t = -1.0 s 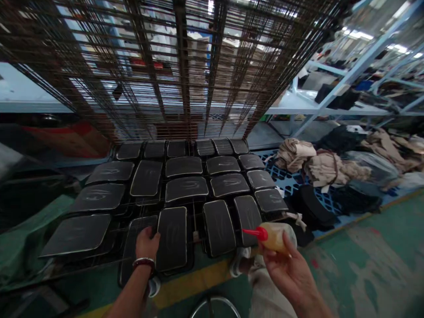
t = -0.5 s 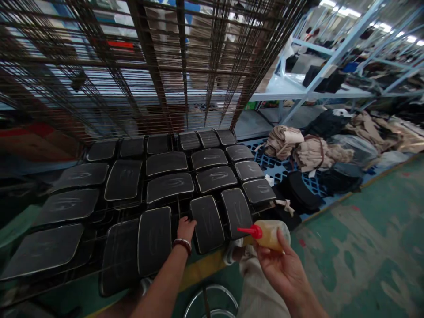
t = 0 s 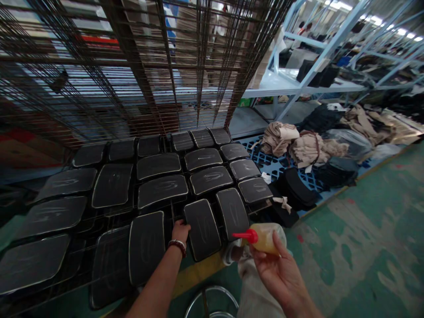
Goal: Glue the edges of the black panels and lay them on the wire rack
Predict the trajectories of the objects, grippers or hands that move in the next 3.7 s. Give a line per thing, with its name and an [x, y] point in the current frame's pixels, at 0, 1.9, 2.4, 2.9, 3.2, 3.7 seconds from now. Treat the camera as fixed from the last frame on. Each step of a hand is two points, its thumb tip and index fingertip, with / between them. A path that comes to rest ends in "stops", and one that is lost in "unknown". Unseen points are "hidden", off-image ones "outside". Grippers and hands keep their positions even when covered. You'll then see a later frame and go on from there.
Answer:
glue bottle with red nozzle: [266, 238] hidden [235, 303] outside hidden hidden

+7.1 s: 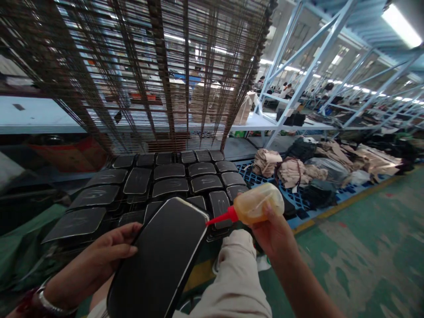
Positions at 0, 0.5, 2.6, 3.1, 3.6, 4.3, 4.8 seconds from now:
glue bottle with red nozzle: [257, 205] [248, 210] [243, 226] [235, 240] [227, 246] [213, 243] [198, 244]
black rounded panel: [159, 261] [158, 260] [162, 244] [161, 241] [161, 238] [167, 227] [171, 220]
left hand: [143, 251]/[148, 230] [149, 246]/[149, 228] [136, 252]/[130, 244] unknown
right hand: [264, 201]/[257, 194] [254, 207]/[247, 200] [249, 226]/[246, 205] [241, 240]/[237, 219] [236, 248]/[230, 225] [220, 237]/[213, 234] [207, 238]/[197, 229]

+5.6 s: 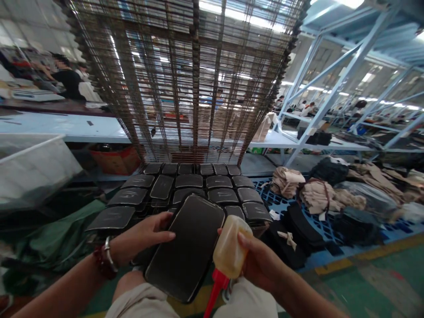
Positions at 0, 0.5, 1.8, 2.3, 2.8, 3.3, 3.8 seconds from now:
glue bottle with red nozzle: [233, 246] [275, 212] [258, 230] [255, 259] [255, 268] [230, 217] [232, 236]
black rounded panel: [187, 247] [179, 265] [172, 267] [166, 275] [162, 259] [183, 266] [179, 265]
left hand: [172, 238]/[179, 212] [157, 264]/[181, 229] [169, 246]/[178, 226] [169, 240]/[174, 229] [156, 231]/[162, 224] [173, 242]/[172, 238] [169, 239]/[171, 233]
right hand: [237, 235]/[222, 232] [286, 210]/[268, 196] [266, 226]/[255, 215] [267, 268]/[249, 233] [267, 282]/[249, 240] [235, 215]/[233, 211] [236, 236]/[228, 218]

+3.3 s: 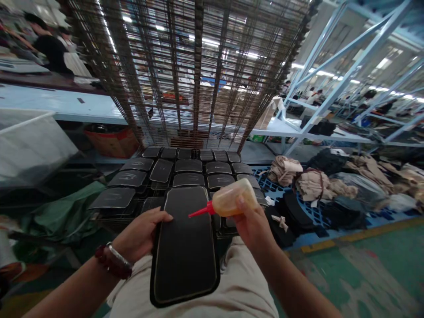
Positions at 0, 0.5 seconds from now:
glue bottle with red nozzle: [233, 199] [235, 216]
right hand: [239, 197]/[236, 193] [240, 215]/[231, 199]

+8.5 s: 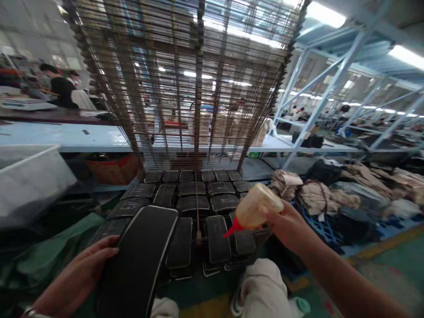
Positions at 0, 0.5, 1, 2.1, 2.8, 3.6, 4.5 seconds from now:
glue bottle with red nozzle: [256, 208] [319, 193] [301, 210] [301, 222] [306, 229] [287, 226] [282, 275]
black rounded panel: [137, 262] [223, 286] [232, 314] [217, 298] [204, 280] [204, 274] [198, 279]
left hand: [128, 248]/[126, 239] [211, 265]/[212, 265] [221, 282]/[218, 281] [205, 265]/[207, 262] [195, 253]/[192, 239] [201, 249]/[195, 238] [190, 242]/[191, 235]
right hand: [260, 208]/[252, 198] [337, 188]/[310, 183] [311, 206]/[291, 202] [315, 220]/[287, 208] [319, 228]/[295, 213] [295, 223]/[285, 220] [296, 282]/[271, 249]

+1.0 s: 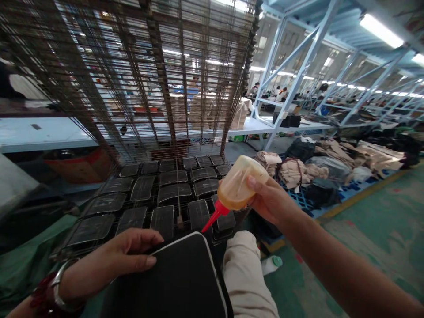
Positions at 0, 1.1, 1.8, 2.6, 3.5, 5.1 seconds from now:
glue bottle with red nozzle: [241, 184] [243, 195] [250, 201] [239, 201] [224, 245] [220, 242]
black rounded panel: [172, 287] [164, 276] [157, 262] [159, 256] [155, 261] [164, 236]
left hand: [161, 262]/[166, 261] [153, 248]/[159, 245] [146, 238]/[148, 226] [154, 234]/[154, 225] [148, 229]/[148, 222] [140, 243]/[143, 233]
right hand: [248, 178]/[236, 177] [251, 191]/[235, 184] [258, 198]/[245, 187] [244, 197]/[239, 195] [231, 249]/[221, 224] [228, 246]/[223, 226]

